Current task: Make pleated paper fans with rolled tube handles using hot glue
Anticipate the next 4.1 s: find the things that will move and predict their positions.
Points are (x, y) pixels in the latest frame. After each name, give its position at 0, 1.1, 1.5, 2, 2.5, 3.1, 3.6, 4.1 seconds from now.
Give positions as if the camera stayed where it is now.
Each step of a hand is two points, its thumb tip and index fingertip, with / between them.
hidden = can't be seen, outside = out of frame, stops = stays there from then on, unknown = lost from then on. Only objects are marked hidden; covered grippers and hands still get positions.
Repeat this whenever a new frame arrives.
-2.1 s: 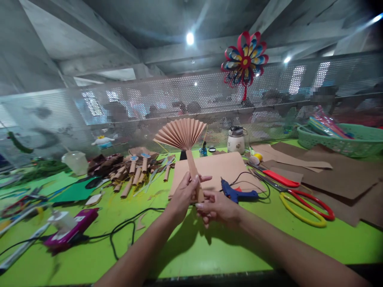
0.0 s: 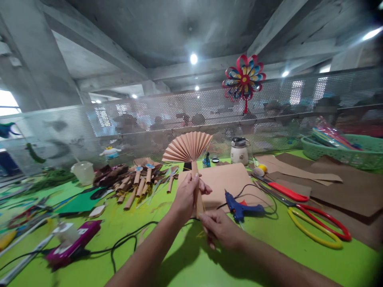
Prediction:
pleated paper fan with tube handle: (194, 166) (182, 178) (159, 192) (183, 189) (183, 187) (181, 187) (182, 188) (184, 190)
left hand: (201, 174)/(200, 179) (184, 184)/(186, 181) (162, 206)/(164, 211) (183, 193)/(181, 194) (189, 191)/(180, 195) (185, 193)/(177, 194) (186, 191)/(176, 193) (197, 202)/(195, 207)
right hand: (199, 215)/(208, 232) (206, 213)/(215, 222) (207, 213)/(214, 222) (208, 216)/(215, 226) (205, 219)/(210, 226) (206, 212)/(215, 222) (257, 157)/(256, 164) (292, 177)/(293, 174)

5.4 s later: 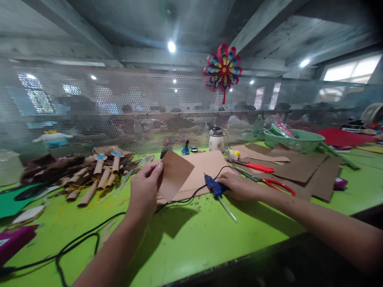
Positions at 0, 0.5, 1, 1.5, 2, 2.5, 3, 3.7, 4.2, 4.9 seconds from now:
blue hot glue gun: (215, 187) (206, 154) (203, 160) (206, 162) stops
small brown paper square: (174, 175) (182, 182) (197, 217) (198, 216) (202, 209) (203, 198) (205, 197) (206, 206) (207, 206) (207, 213)
left hand: (165, 165)/(165, 163) (179, 174)/(177, 177) (198, 199)/(194, 209) (201, 197)/(196, 204) (199, 194)/(198, 197) (194, 182)/(191, 195) (194, 184)/(190, 190) (202, 191)/(199, 191) (198, 189)/(200, 188) (204, 195)/(206, 205)
right hand: (225, 192)/(215, 187) (211, 158)/(208, 154) (208, 163)/(205, 161) (213, 165)/(208, 164) (205, 190)/(207, 197) (209, 179)/(214, 188) (211, 177)/(215, 185) (207, 189)/(206, 189) (210, 190)/(209, 189) (208, 194)/(207, 195)

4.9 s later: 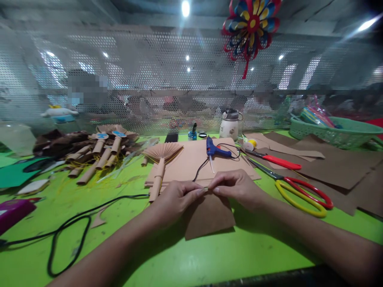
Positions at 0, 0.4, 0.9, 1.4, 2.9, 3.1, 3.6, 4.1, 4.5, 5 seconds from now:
small brown paper square: (209, 214) (210, 216) (208, 212) (212, 216) (213, 216) (213, 216) (211, 212) (214, 207) (215, 204) (215, 194)
left hand: (207, 192)/(209, 201) (207, 191)/(203, 202) (206, 189)/(204, 199) (209, 189)/(207, 200) (211, 191)/(207, 203) (210, 190)/(204, 203) (211, 188)/(202, 200) (210, 189)/(203, 202) (209, 189)/(200, 203) (205, 184)/(195, 194)
right hand: (213, 191)/(211, 191) (217, 191)/(214, 189) (211, 192)/(206, 187) (208, 187)/(211, 191) (207, 187)/(212, 192) (209, 185)/(213, 190) (213, 176)/(218, 185) (211, 180)/(217, 186) (214, 176)/(220, 183) (220, 167)/(221, 176)

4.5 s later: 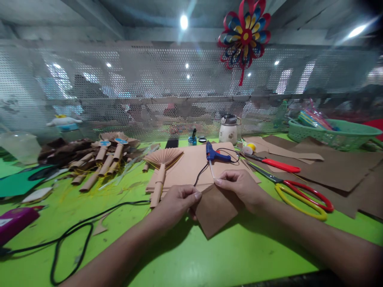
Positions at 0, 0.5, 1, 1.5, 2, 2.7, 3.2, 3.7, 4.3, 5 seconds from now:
small brown paper square: (215, 209) (215, 199) (213, 203) (209, 188) (214, 208) (215, 210) stops
left hand: (209, 193)/(200, 208) (204, 189)/(195, 199) (203, 189)/(201, 197) (196, 187)/(202, 187) (206, 220)/(211, 229) (206, 221)/(204, 229) (203, 220)/(205, 225) (202, 221)/(202, 227) (207, 225)/(214, 226) (207, 225)/(215, 226)
right hand: (214, 181)/(220, 187) (219, 171)/(221, 180) (215, 177)/(218, 187) (226, 182)/(220, 189) unknown

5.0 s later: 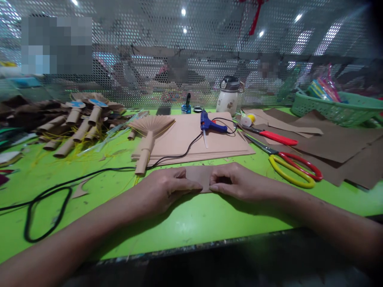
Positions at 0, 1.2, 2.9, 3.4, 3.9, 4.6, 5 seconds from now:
small brown paper square: (199, 179) (200, 179) (199, 180) (201, 181) (207, 177) (198, 197) (197, 183)
left hand: (193, 191)/(202, 192) (192, 193)/(202, 196) (169, 200)/(186, 200) (180, 194)/(180, 201) (197, 186)/(195, 191) (193, 178)/(192, 182) (194, 167)/(192, 171)
right hand: (214, 188)/(216, 191) (213, 191)/(212, 194) (239, 197)/(219, 198) (219, 193)/(218, 196) (220, 187)/(217, 194) (212, 179)/(209, 181) (210, 168)/(206, 170)

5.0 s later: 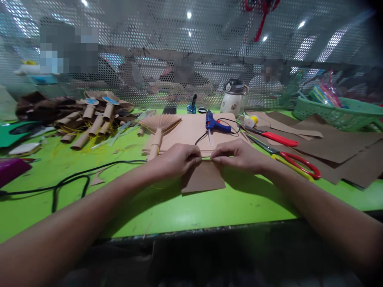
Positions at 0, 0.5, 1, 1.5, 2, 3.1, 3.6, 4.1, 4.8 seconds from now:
small brown paper square: (203, 176) (206, 202) (209, 202) (208, 200) (210, 201) (204, 193) stops
left hand: (201, 162)/(199, 166) (204, 181)/(199, 186) (202, 181)/(200, 186) (194, 183)/(191, 188) (192, 188)/(195, 194) (206, 176)/(200, 184) (202, 181)/(199, 186) (196, 181)/(190, 186) (191, 178)/(194, 183)
right hand: (216, 163)/(212, 165) (221, 184)/(219, 187) (216, 183)/(214, 188) (219, 182)/(221, 188) (226, 187)/(228, 191) (216, 174)/(210, 170) (215, 176)/(214, 182) (219, 176)/(220, 181) (218, 179)/(220, 180)

